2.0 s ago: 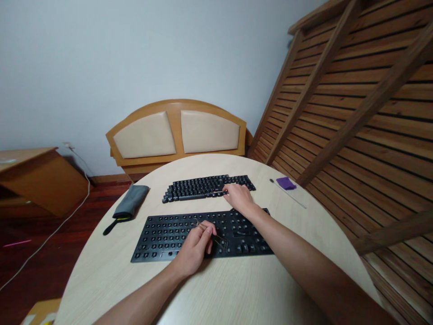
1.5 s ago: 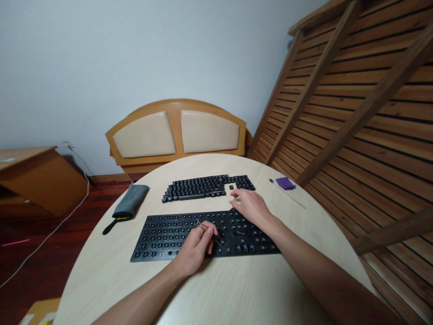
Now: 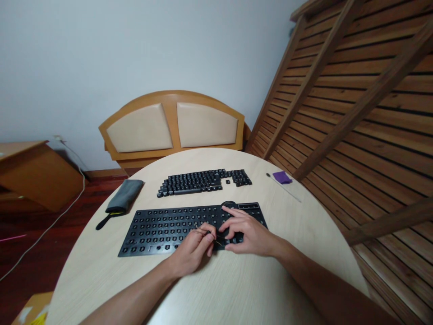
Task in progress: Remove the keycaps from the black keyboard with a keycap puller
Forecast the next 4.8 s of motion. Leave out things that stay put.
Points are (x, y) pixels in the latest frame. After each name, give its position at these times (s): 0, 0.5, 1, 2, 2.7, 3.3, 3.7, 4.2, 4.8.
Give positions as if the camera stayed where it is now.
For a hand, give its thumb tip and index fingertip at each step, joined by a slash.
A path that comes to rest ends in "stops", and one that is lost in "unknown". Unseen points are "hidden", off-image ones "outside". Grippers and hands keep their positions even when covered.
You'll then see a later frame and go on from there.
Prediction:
left hand: (213, 233)/(213, 251) (212, 231)/(215, 244) (212, 225)/(214, 241) (204, 222)/(209, 232) (207, 223)/(213, 241) (207, 223)/(209, 246) (207, 224)/(214, 241) (211, 228)/(217, 236) (217, 242)/(217, 255)
right hand: (227, 251)/(231, 245) (227, 251)/(230, 246) (227, 250)/(230, 244) (228, 246)/(232, 240) (228, 189)/(227, 186) (227, 188)/(224, 185) (231, 189)/(228, 186) (239, 252)/(235, 240) (232, 253)/(229, 243)

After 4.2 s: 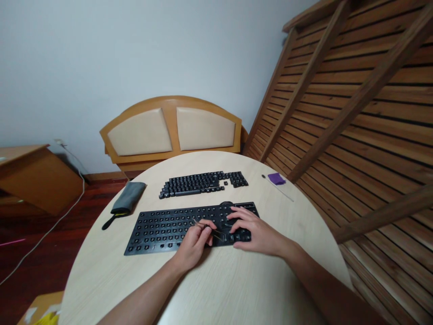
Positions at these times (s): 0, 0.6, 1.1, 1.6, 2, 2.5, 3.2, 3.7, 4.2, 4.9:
wire keycap puller with black handle: (208, 229) (212, 238) (213, 238) (213, 238) (210, 230) (206, 227) (206, 227) (209, 229) (215, 237) (217, 237)
black keycap: hidden hidden hidden hidden (228, 237) (231, 195) (226, 186) stops
left hand: (210, 225)/(216, 232) (216, 237)/(216, 250) (218, 241)/(219, 244) (215, 235)/(216, 246) (208, 227)/(213, 232) (206, 224)/(213, 228) (207, 224)/(212, 228) (210, 226)/(216, 234) (219, 236)/(221, 249) (220, 236)/(223, 246)
right hand: (236, 247)/(232, 236) (230, 248)/(227, 239) (229, 246)/(228, 240) (228, 247)/(228, 243) (229, 243)/(230, 238) (231, 198)/(230, 195) (230, 188)/(226, 186) (234, 197)/(233, 199) (234, 244)/(231, 239) (234, 245)/(232, 241)

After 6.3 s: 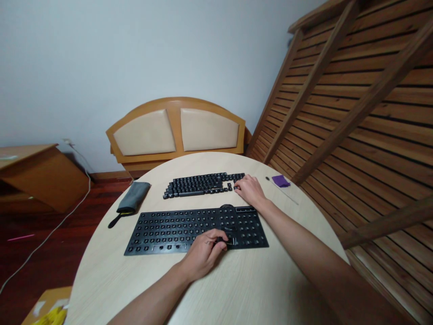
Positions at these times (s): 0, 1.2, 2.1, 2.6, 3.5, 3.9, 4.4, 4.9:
wire keycap puller with black handle: (219, 239) (216, 237) (256, 188) (276, 192) stops
black keyboard: (198, 230) (198, 230) (202, 241) (202, 241) (212, 238) (216, 237) stops
purple cleaning cloth: (281, 181) (281, 181) (281, 181) (281, 181) (281, 180) (282, 180) (241, 187) (208, 227)
left hand: (223, 241)/(226, 243) (214, 236)/(219, 233) (219, 244)/(218, 221) (224, 256)/(221, 228) (231, 258)/(230, 229) (234, 259)/(234, 230) (205, 225)/(203, 212) (202, 219)/(199, 217)
right hand: (236, 189)/(235, 188) (225, 231)/(217, 218) (261, 198)/(260, 192) (278, 197)/(281, 197) (283, 189)/(281, 183) (283, 184)/(280, 186) (248, 193)/(241, 190) (226, 230)/(216, 228)

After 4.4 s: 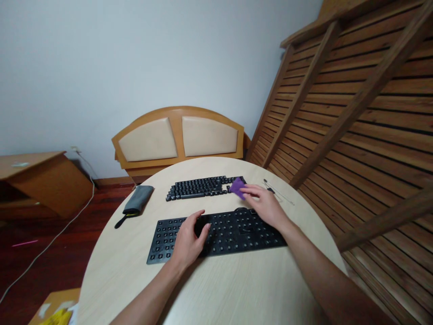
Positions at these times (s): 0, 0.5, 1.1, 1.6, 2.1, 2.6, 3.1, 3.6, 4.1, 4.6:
purple cleaning cloth: (238, 188) (208, 224) (205, 226) (210, 214) hidden hidden hidden hidden hidden hidden
left hand: (206, 224)/(204, 212) (202, 218)/(200, 217) (205, 231)/(210, 226) (207, 217)/(212, 213) (218, 219)/(220, 221) (217, 222)/(221, 222) (232, 231)/(233, 229) (205, 230)/(211, 233) (235, 222)/(237, 223) (226, 226)/(229, 228)
right hand: (245, 194)/(239, 191) (226, 227)/(216, 226) (240, 218)/(236, 213) (239, 218)/(235, 214) (238, 219)/(235, 214) (238, 220)/(235, 215) (238, 220)/(236, 215) (239, 220)/(236, 215) (242, 215)/(235, 214) (243, 215)/(235, 214)

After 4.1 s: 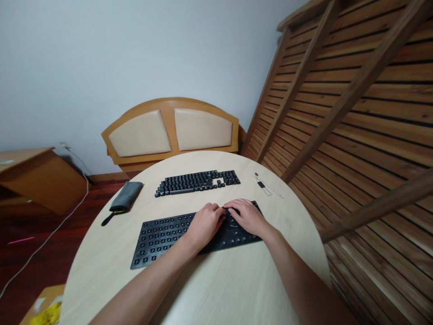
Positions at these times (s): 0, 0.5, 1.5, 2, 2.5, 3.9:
purple cleaning cloth: hidden hidden hidden (211, 207) (229, 208) (152, 219)
left hand: (222, 216)/(224, 217) (213, 220)/(217, 222) (133, 232)/(137, 236) (209, 207)/(212, 204) (229, 215)/(231, 213) (150, 229)/(159, 222)
right hand: (229, 209)/(223, 208) (230, 209)/(223, 209) (231, 208)/(223, 207) (241, 196)/(233, 192) (246, 198)/(239, 196) (248, 199)/(242, 198)

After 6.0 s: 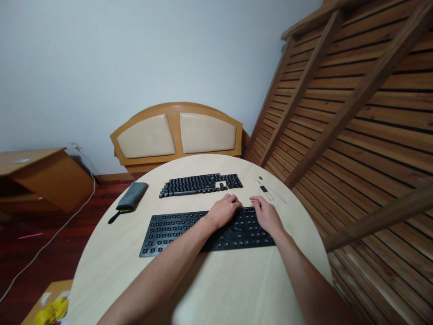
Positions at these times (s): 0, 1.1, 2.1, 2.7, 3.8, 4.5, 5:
purple cleaning cloth: hidden hidden (150, 223) (149, 230) (150, 214) (148, 217) (147, 211)
left hand: (238, 209)/(243, 208) (185, 212)/(192, 214) (148, 225)/(152, 224) (146, 234)/(152, 231) (156, 213)/(154, 214) (155, 212)/(152, 218) (155, 209)/(150, 207)

